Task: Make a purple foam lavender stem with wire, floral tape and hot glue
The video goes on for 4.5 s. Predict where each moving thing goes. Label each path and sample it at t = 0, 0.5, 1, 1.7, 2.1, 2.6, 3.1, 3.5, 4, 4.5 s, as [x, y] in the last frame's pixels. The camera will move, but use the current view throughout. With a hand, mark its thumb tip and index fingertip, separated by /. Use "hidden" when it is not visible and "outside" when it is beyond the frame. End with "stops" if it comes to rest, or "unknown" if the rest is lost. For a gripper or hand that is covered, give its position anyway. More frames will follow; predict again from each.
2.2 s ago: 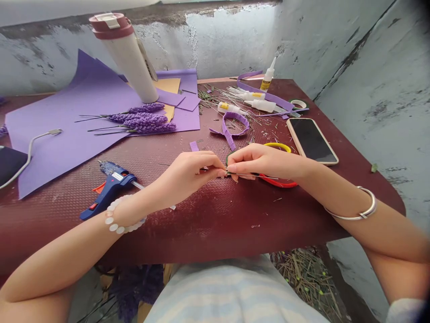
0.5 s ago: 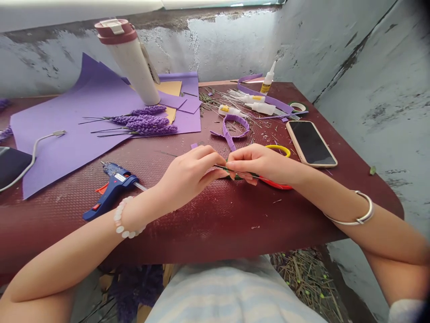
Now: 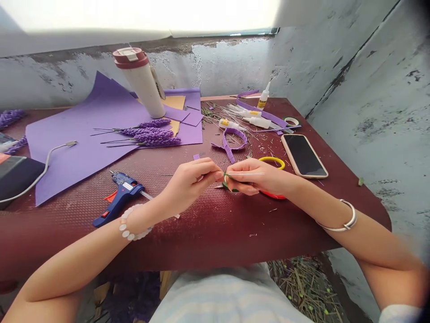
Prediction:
thin wire stem wrapped in green tape: [214, 175] [209, 172] [205, 171] [187, 172] [193, 174] [202, 176] [212, 179] [200, 178] [202, 181] [202, 184]
roll of green floral tape: [233, 180] [232, 189] [232, 187] [229, 187] [232, 190] [232, 191] [233, 191] [231, 191] stops
left hand: [223, 175]/[222, 184] [213, 168]/[211, 177] [215, 170]/[214, 176] [212, 185]/[220, 180] [215, 181]/[216, 185] [233, 224]/[251, 199] unknown
right hand: [227, 175]/[233, 191] [223, 173]/[217, 172] [226, 168]/[223, 180] [222, 180]/[226, 197] [223, 184]/[231, 192] unknown

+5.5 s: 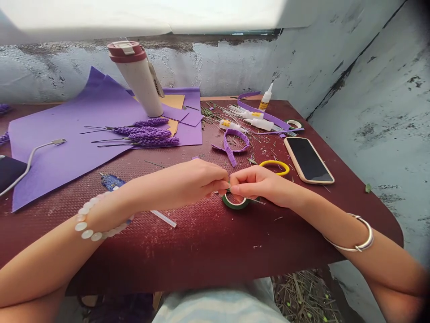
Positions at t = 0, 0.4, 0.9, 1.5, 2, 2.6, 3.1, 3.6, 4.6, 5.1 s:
thin wire stem wrapped in green tape: [204, 181] [205, 181] [204, 182] [200, 187] [201, 190] [193, 178] [199, 181] [204, 182] [200, 176] [201, 177]
left hand: [220, 184]/[214, 195] [220, 182]/[219, 191] [213, 186]/[211, 187] [213, 191]/[209, 192] [217, 196]/[211, 198] [220, 182]/[219, 190] [221, 185]/[222, 195] [228, 186]/[227, 191] [231, 182]/[228, 185] [235, 179]/[231, 185]
right hand: [230, 193]/[244, 198] [232, 186]/[243, 197] [230, 188]/[245, 199] [229, 192]/[242, 202] [226, 200]/[231, 206] [228, 188]/[235, 195] [229, 192]/[238, 197] [232, 183]/[239, 195] [232, 178]/[240, 191] [233, 177]/[240, 189]

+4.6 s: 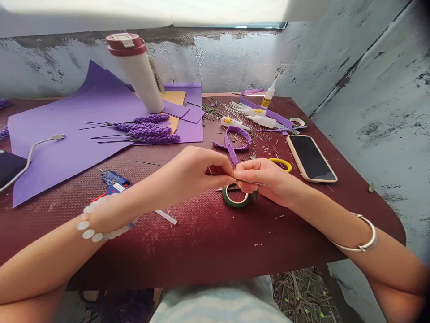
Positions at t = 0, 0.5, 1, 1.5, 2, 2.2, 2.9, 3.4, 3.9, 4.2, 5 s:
thin wire stem wrapped in green tape: [200, 173] [202, 174] [203, 166] [206, 174] [202, 179] [202, 180] [206, 180] [204, 177] [204, 180] [201, 178] [200, 179]
left hand: [232, 180]/[230, 183] [237, 177]/[232, 183] [231, 176]/[231, 181] [234, 179]/[231, 182] [233, 183]/[216, 195] [233, 185]/[217, 194] [234, 186]/[235, 191] [232, 186]/[230, 187] [237, 182]/[228, 194] [236, 182]/[227, 194] [231, 190]/[226, 190]
right hand: [233, 176]/[241, 188] [234, 174]/[241, 187] [235, 172]/[247, 187] [234, 174]/[244, 187] [231, 182]/[241, 191] [231, 183]/[242, 191] [234, 179]/[241, 191] [234, 180]/[244, 190] stops

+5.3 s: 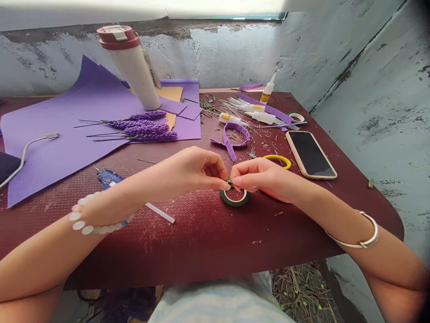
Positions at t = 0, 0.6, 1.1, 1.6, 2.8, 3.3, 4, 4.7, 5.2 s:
thin wire stem wrapped in green tape: [196, 175] [195, 177] [194, 176] [191, 176] [189, 174] [185, 178] [186, 174] [183, 176] [182, 177]
right hand: [231, 184]/[241, 189] [234, 173]/[246, 186] [233, 182]/[246, 189] [234, 180]/[247, 188] [232, 176]/[243, 188] stops

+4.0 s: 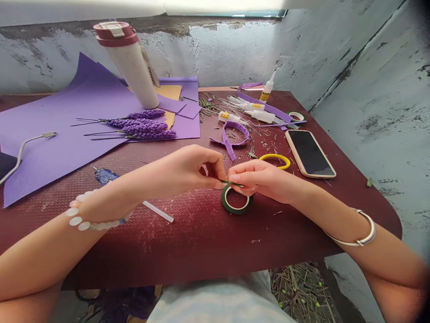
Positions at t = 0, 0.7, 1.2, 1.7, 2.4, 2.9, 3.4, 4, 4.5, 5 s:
thin wire stem wrapped in green tape: [185, 172] [181, 175] [180, 175] [188, 170] [177, 165] [175, 168] [172, 158] [165, 156] [157, 156] [153, 154]
scissors with yellow and red handles: [257, 178] [257, 178] [257, 178] [257, 178] [257, 178] [257, 178] [257, 178] [257, 173] [287, 133] [274, 147]
left hand: [226, 185]/[221, 186] [232, 181]/[224, 189] [230, 185]/[226, 189] [229, 186]/[221, 183] [230, 160]/[223, 163] [227, 157]/[236, 156] [219, 145]/[233, 144] [212, 145]/[221, 145] [212, 143]/[218, 146] [208, 146]/[215, 151]
right hand: [230, 180]/[245, 187] [231, 176]/[239, 188] [230, 177]/[242, 187] [230, 179]/[244, 191] [241, 163]/[239, 157] [235, 161]/[229, 175] [255, 165]/[247, 152] [272, 177]/[266, 173] [299, 145]/[290, 140] [292, 154]/[279, 154]

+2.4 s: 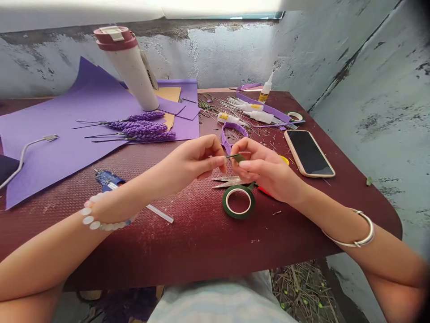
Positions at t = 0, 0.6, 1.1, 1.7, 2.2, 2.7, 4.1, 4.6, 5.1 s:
thin wire stem wrapped in green tape: [176, 167] [175, 170] [172, 160] [164, 158] [157, 158] [153, 156] [153, 158] stops
scissors with yellow and red handles: [255, 179] [255, 179] [255, 179] [256, 174] [285, 134] [272, 148] hidden [268, 159] [268, 160]
left hand: [228, 161]/[222, 164] [226, 159]/[235, 157] [217, 146]/[231, 146] [210, 147]/[220, 147] [210, 144]/[217, 147] [207, 147]/[214, 152] [207, 157]/[212, 163] [209, 161]/[215, 166] [209, 161]/[215, 166]
right hand: [239, 164]/[237, 158] [233, 162]/[228, 176] [253, 165]/[245, 153] [271, 177]/[264, 173] [297, 145]/[288, 140] [290, 154]/[277, 154] unknown

